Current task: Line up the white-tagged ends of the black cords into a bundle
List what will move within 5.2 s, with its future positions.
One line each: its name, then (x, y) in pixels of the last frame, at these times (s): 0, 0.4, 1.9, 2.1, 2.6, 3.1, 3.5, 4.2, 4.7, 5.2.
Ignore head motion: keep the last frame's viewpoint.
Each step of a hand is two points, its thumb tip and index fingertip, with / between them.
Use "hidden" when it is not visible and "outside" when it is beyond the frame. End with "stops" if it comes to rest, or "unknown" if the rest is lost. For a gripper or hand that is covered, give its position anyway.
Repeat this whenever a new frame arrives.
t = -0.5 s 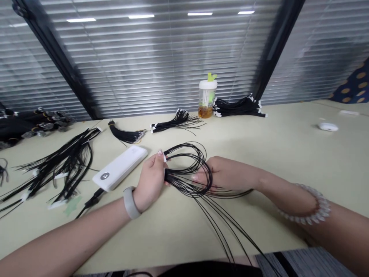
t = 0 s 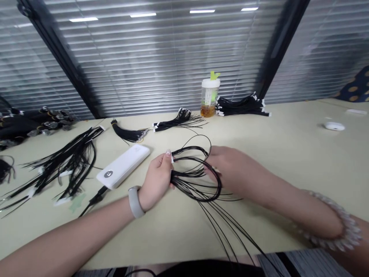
looped black cord bundle with white connector: (194, 177) (191, 172) (201, 197) (198, 192) (193, 179) (196, 181) (197, 181) (199, 187) (203, 195) (204, 195)
left hand: (173, 150)/(172, 167) (170, 148)/(170, 165) (186, 161)/(180, 180) (181, 155)/(179, 172) (171, 151)/(174, 164) (174, 152)/(177, 166) (178, 152)/(176, 168) (180, 156)/(178, 172) (181, 163)/(179, 178) (182, 164)/(181, 179)
right hand: (207, 167)/(211, 175) (222, 130)/(215, 121) (195, 169)/(196, 174) (191, 169)/(193, 160) (190, 184)/(203, 192) (189, 181)/(202, 189) (217, 144)/(211, 144) (199, 157)/(203, 163) (197, 169)/(206, 178) (198, 170)/(206, 179)

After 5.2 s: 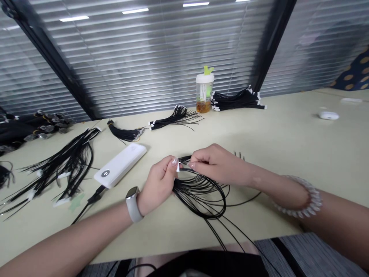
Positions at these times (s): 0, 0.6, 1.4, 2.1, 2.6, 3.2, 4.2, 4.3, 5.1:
looped black cord bundle with white connector: (199, 189) (200, 191) (200, 193) (195, 183) (183, 162) (188, 167) (189, 173) (187, 169) (193, 182)
left hand: (177, 160)/(177, 175) (178, 162)/(176, 177) (179, 162)/(176, 177) (176, 154)/(174, 170) (159, 145)/(164, 158) (164, 146)/(166, 165) (167, 147)/(167, 165) (165, 146)/(164, 164) (174, 152)/(172, 170)
right hand: (192, 165)/(201, 174) (194, 168)/(203, 176) (189, 164)/(201, 173) (191, 157)/(195, 162) (199, 158)/(219, 164) (184, 180)/(197, 186) (197, 177)/(202, 183) (210, 163)/(212, 168) (190, 154)/(193, 158)

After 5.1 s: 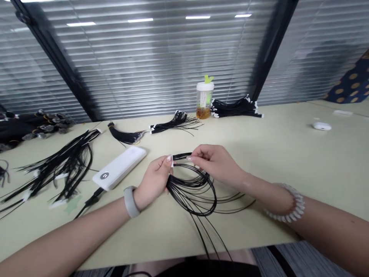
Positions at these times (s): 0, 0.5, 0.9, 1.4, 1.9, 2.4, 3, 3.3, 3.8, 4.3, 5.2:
looped black cord bundle with white connector: (192, 186) (193, 190) (193, 194) (190, 181) (186, 175) (188, 178) (190, 179) (193, 185) (196, 192) (198, 196) (193, 181)
left hand: (174, 156)/(171, 174) (176, 157)/(172, 176) (179, 160)/(174, 179) (171, 153)/(169, 171) (166, 151)/(165, 169) (168, 152)/(168, 168) (170, 153)/(168, 171) (174, 156)/(170, 173) (177, 161)/(172, 178) (180, 165)/(175, 181) (175, 156)/(172, 173)
right hand: (190, 158)/(192, 163) (190, 162)/(191, 168) (188, 167)/(191, 172) (189, 164)/(190, 156) (188, 172)/(204, 177) (193, 178)/(200, 186) (210, 138)/(205, 116) (199, 151)/(192, 142) (192, 167)/(195, 174) (188, 170)/(200, 180) (201, 154)/(198, 145)

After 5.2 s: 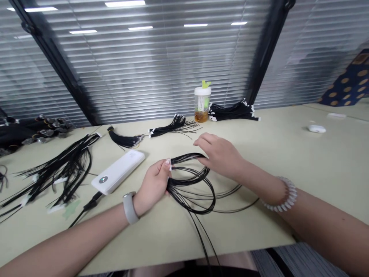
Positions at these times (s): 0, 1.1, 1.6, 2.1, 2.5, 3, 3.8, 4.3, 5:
looped black cord bundle with white connector: (191, 184) (182, 172) (181, 169) (187, 184) (188, 186) (189, 188) (190, 190) (190, 195) (185, 180)
left hand: (174, 159)/(170, 176) (161, 152)/(165, 166) (162, 152)/(165, 165) (171, 157)/(167, 174) (172, 158)/(169, 177) (173, 159)/(170, 178) (177, 161)/(172, 180) (178, 163)/(172, 180) (169, 157)/(167, 171)
right hand: (199, 157)/(196, 149) (201, 176)/(202, 183) (205, 143)/(199, 132) (189, 158)/(192, 163) (188, 168)/(188, 171) (191, 165)/(189, 170) (187, 170)/(188, 173) (184, 170)/(187, 174) (184, 181)/(207, 189)

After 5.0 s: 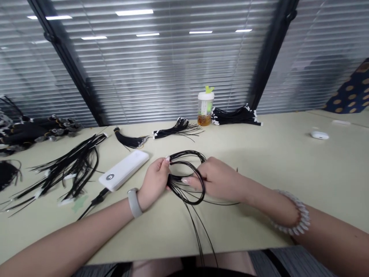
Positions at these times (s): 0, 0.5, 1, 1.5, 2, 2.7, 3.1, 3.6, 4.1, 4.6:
looped black cord bundle with white connector: (187, 179) (189, 181) (192, 184) (193, 186) (193, 186) (192, 185) (194, 191) (195, 195) (196, 199) (196, 198)
left hand: (172, 157)/(170, 171) (173, 158)/(172, 170) (175, 160)/(172, 174) (176, 161)/(173, 174) (177, 161)/(173, 174) (175, 159)/(172, 174) (180, 164)/(175, 179) (183, 167)/(176, 182) (183, 170)/(177, 184) (179, 168)/(176, 183)
right hand: (186, 181)/(208, 189) (186, 188)/(195, 195) (185, 192)/(195, 200) (183, 191)/(189, 200) (187, 191)/(194, 197) (204, 149)/(195, 137) (189, 168)/(193, 176) (188, 169)/(193, 180) (187, 173)/(190, 180) (186, 172)/(186, 179)

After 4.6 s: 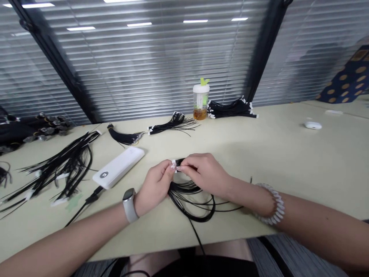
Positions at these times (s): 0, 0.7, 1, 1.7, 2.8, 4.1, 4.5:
looped black cord bundle with white connector: (191, 192) (185, 174) (178, 165) (178, 165) (184, 174) (188, 192) (188, 190)
left hand: (174, 163)/(171, 178) (164, 152)/(164, 169) (156, 149)/(162, 160) (156, 149)/(162, 161) (165, 152)/(167, 166) (176, 160)/(171, 177) (176, 160)/(171, 177)
right hand: (181, 166)/(181, 173) (192, 155)/(201, 152) (199, 177)/(201, 181) (195, 175)/(192, 181) (193, 145)/(191, 144) (187, 167)/(184, 167) (187, 167)/(185, 169)

